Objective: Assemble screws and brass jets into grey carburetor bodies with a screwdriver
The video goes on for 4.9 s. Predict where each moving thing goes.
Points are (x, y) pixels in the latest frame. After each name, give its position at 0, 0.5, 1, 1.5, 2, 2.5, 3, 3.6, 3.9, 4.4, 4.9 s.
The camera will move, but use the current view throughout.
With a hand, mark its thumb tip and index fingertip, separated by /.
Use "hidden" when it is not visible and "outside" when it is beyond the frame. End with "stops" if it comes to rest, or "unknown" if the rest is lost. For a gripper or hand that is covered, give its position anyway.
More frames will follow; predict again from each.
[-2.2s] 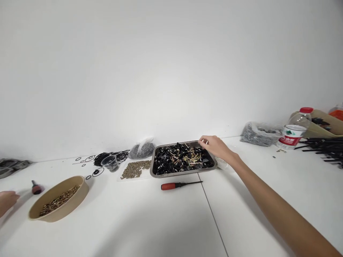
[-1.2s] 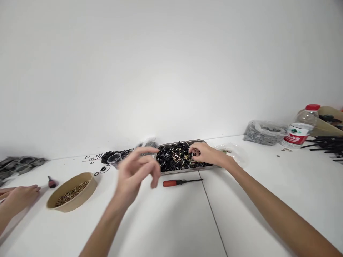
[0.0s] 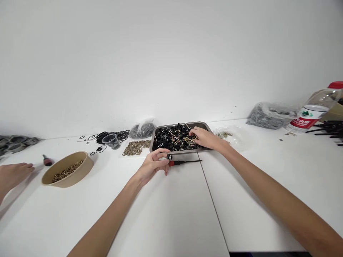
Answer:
thin brass pin: hidden hidden (188, 130) (172, 156) (172, 156) (172, 157) hidden hidden hidden hidden hidden
left hand: (170, 161)/(170, 152) (168, 160)/(170, 155) (174, 166)/(173, 155) (177, 167)/(173, 159) (177, 167)/(174, 160) (176, 165)/(173, 159) (171, 160)/(171, 153) (170, 159)/(170, 153) (169, 158)/(169, 152) (167, 154)/(169, 152) (170, 155)/(167, 158)
right hand: (197, 138)/(190, 136) (204, 137)/(197, 139) (192, 136)/(191, 138) (177, 155)/(175, 158) (175, 158)/(173, 161) (174, 159)/(172, 162) (174, 160)/(172, 162) (174, 165)/(171, 161) (173, 168)/(165, 161) (171, 163)/(168, 157) (172, 156)/(171, 149)

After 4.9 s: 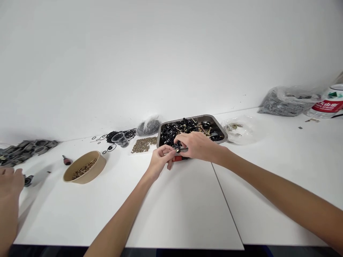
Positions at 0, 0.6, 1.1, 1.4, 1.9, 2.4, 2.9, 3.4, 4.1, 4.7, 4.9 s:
small round black cap: (177, 149) (176, 150) (164, 145) (165, 145) (167, 146) stops
left hand: (176, 150)/(174, 153) (177, 151)/(174, 156) (164, 143)/(163, 149) (164, 143)/(165, 148) (167, 144)/(167, 151) stops
right hand: (179, 151)/(177, 144) (177, 153)/(175, 146) (189, 138)/(188, 138) (190, 137)/(189, 137) (194, 136)/(189, 137) (195, 136)/(189, 137) (199, 136)/(190, 134) (198, 136)/(190, 133) (194, 138)/(190, 135) (193, 137)/(190, 135) (192, 137)/(189, 133)

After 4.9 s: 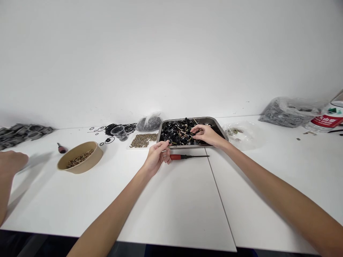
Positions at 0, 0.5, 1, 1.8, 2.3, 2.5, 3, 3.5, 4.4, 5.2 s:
black cap with brass stem: (193, 134) (191, 134) (183, 140) (178, 142) (177, 143) (177, 144) (175, 144) (176, 145) (175, 146) (179, 142)
left hand: (170, 141)/(168, 148) (171, 142)/(169, 148) (170, 142)/(167, 150) (172, 143)/(170, 151) (174, 146)/(173, 153) (174, 146)/(174, 148) (175, 149)/(171, 145) (176, 150)/(176, 146) (175, 154)/(174, 145) (168, 142)/(170, 147)
right hand: (193, 137)/(191, 133) (193, 139)/(189, 135) (185, 143)/(179, 141) (183, 145)/(172, 139) (182, 146)/(169, 141) (181, 147)/(169, 140) (181, 145)/(171, 141) (180, 147)/(169, 143) (174, 148)/(173, 148) (179, 141)/(177, 142)

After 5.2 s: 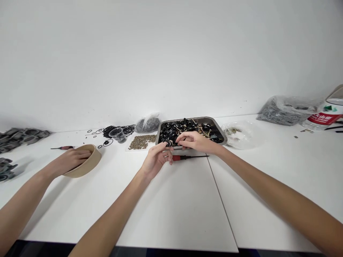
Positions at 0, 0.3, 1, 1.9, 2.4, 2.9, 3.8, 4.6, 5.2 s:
black cap with brass stem: (178, 143) (176, 143) (176, 144) (177, 146) (179, 141) (192, 134) stops
left hand: (167, 143)/(169, 148) (163, 141)/(167, 147) (170, 147)/(173, 146) (173, 146)/(174, 151) (170, 146)/(173, 145) (173, 146)/(171, 149) (177, 150)/(172, 152) stops
right hand: (179, 142)/(176, 143) (178, 146)/(175, 144) (173, 150)/(171, 144) (176, 149)/(175, 146) (181, 141)/(179, 138) (192, 136)/(190, 133) stops

